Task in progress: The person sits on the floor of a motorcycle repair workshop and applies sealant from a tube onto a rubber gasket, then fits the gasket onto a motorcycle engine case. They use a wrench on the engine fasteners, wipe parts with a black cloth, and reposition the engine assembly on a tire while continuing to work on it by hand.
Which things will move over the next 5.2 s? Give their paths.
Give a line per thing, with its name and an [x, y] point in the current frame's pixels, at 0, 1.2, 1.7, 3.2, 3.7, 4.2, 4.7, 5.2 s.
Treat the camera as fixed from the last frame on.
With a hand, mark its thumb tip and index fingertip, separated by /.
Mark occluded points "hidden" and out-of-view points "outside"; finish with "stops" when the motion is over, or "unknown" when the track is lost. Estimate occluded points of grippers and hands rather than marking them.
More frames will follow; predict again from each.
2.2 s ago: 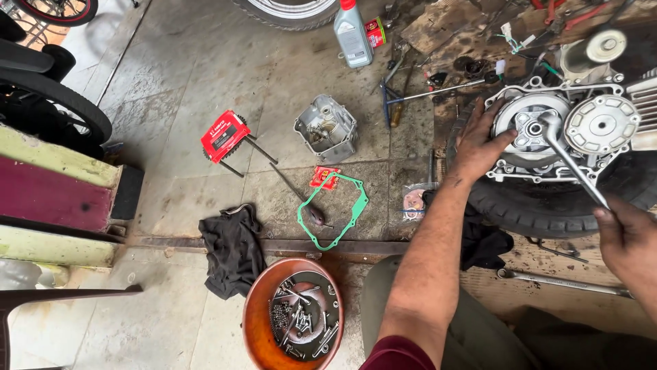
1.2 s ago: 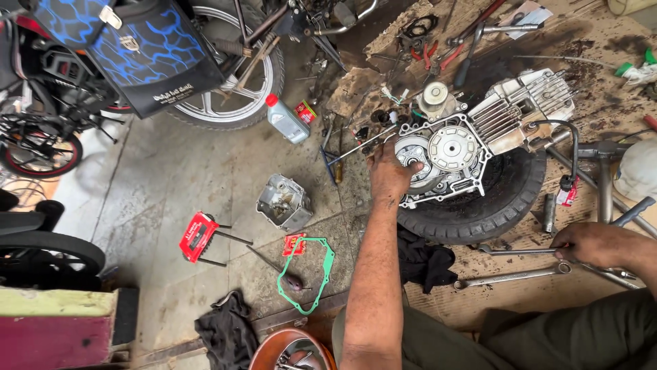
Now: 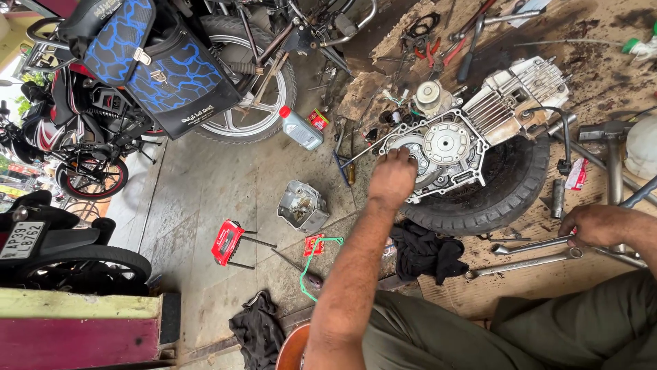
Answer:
left hand: [401, 171]/[403, 165] [401, 161]/[398, 163] [406, 160]/[401, 160] [406, 153]/[396, 156] [403, 148]/[398, 151] [402, 154]/[403, 150] [391, 163]/[395, 161] [403, 156]/[399, 157]
right hand: [572, 246]/[567, 237] [559, 248]/[550, 233] [559, 245]/[551, 233] [558, 245]/[551, 233] [560, 241]/[552, 231] [561, 243]/[553, 232] [559, 244]/[551, 233] [562, 246]/[548, 235]

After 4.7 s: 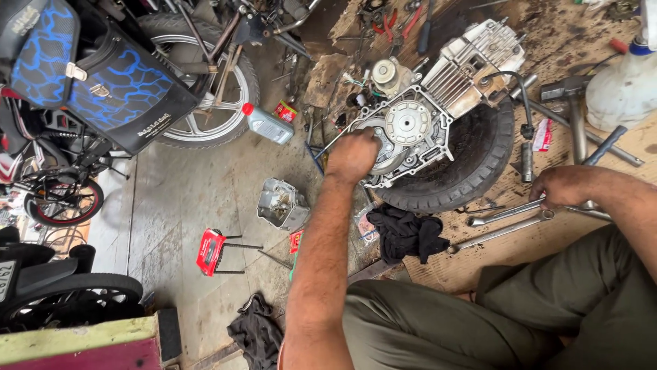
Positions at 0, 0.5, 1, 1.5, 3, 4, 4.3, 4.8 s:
left hand: [363, 152]/[367, 149] [374, 143]/[371, 145] [379, 145]/[357, 152] [366, 156]/[367, 151] [366, 157]/[365, 155] [368, 154]/[366, 153] [375, 143]/[375, 155] [366, 156]/[368, 152]
right hand: [543, 210]/[534, 199] [546, 211]/[531, 201] [547, 207]/[534, 198] [547, 210]/[534, 200] [557, 217]/[539, 204] stops

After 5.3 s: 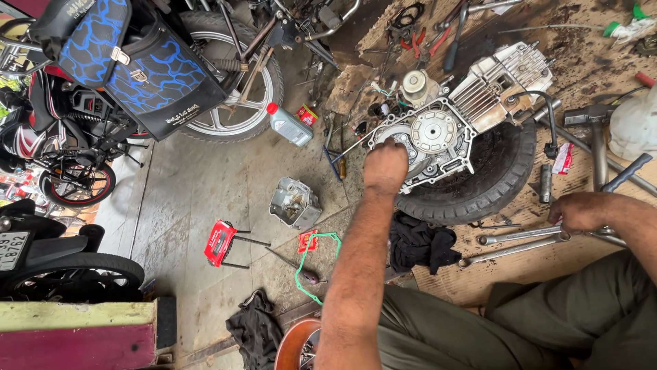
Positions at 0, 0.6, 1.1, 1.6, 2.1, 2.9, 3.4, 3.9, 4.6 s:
black wiping cloth: [422, 245] [422, 245] [422, 245] [422, 245] [422, 245] [422, 245] [422, 245] [422, 243] [395, 232]
black spark plug cap with cable: [550, 150] [550, 150] [550, 150] [550, 150] [550, 150] [550, 150] [598, 134] [556, 152] hidden
left hand: [394, 156]/[393, 158] [392, 156]/[393, 156] [396, 156]/[396, 150] [401, 150]/[397, 154] [396, 154]/[392, 155] [379, 221]/[372, 212] [385, 217]/[381, 211] [419, 238]/[404, 224] [427, 247]/[424, 244]
right hand: [567, 237]/[552, 221] [565, 234]/[548, 221] [567, 235]/[551, 221] [567, 237]/[551, 221] [560, 238]/[549, 222] [551, 166]/[560, 138] [610, 134]/[578, 128] [549, 167]/[539, 158] [497, 292]/[505, 282]

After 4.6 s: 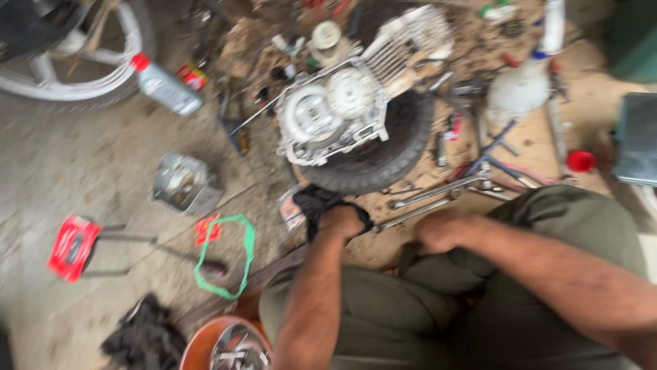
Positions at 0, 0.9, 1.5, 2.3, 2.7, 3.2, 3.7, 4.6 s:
black wiping cloth: [324, 208] [353, 228] [369, 202] [369, 198] [368, 192] [359, 216] [300, 201] [322, 195]
left hand: [357, 219]/[352, 217] [393, 224]/[385, 219] [360, 198]/[351, 195] [361, 195]/[352, 194] [362, 196]/[353, 194] [367, 187]/[351, 177] [299, 152]/[307, 146] [368, 176]/[371, 176]
right hand: [421, 253]/[426, 243] [394, 219]/[390, 206] [397, 142]/[399, 140] [391, 136]/[387, 137] [390, 135]/[387, 141] [353, 178]/[356, 175] [454, 188]/[451, 182] [461, 192]/[454, 179]

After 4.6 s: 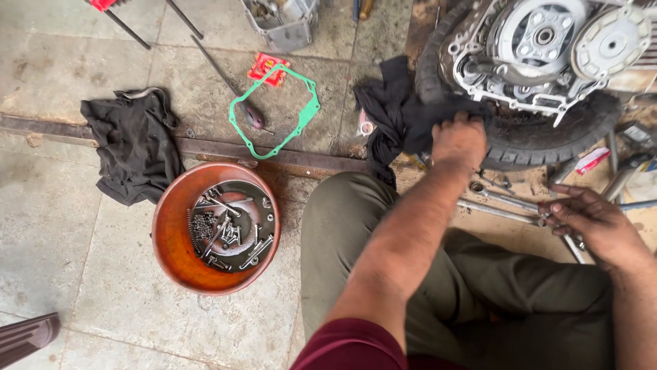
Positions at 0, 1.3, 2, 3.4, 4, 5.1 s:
black wiping cloth: [406, 116] [402, 102] [395, 105] [395, 110] [409, 104] [428, 100]
left hand: [469, 128]/[471, 130] [454, 68]/[440, 70] [430, 87]/[404, 79] [444, 99]/[441, 102] [457, 87]/[443, 102] [466, 104]/[449, 113]

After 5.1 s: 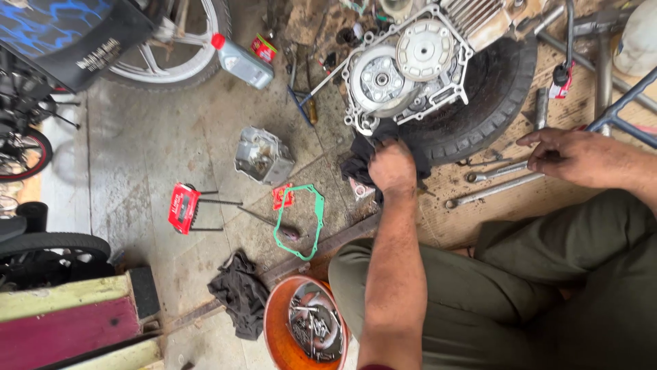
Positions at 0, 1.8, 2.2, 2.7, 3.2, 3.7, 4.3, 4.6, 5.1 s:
black wiping cloth: [370, 156] [355, 162] [350, 183] [363, 175] [373, 169] [429, 177] [466, 147] [458, 146] [466, 155]
left hand: [398, 140]/[393, 151] [358, 125]/[355, 116] [357, 141]/[354, 143] [398, 143]/[399, 142] [429, 141]/[428, 134] [483, 142]/[480, 132] [413, 174]/[408, 163] [423, 164]/[417, 153] [413, 161]/[409, 155]
right hand: [530, 167]/[527, 146] [558, 161]/[543, 142] [548, 168]/[537, 146] [536, 172]/[531, 150] [525, 171]/[513, 150] [482, 159]/[490, 142] [471, 76]/[475, 74] [473, 78]/[476, 77] [481, 105]/[483, 108]

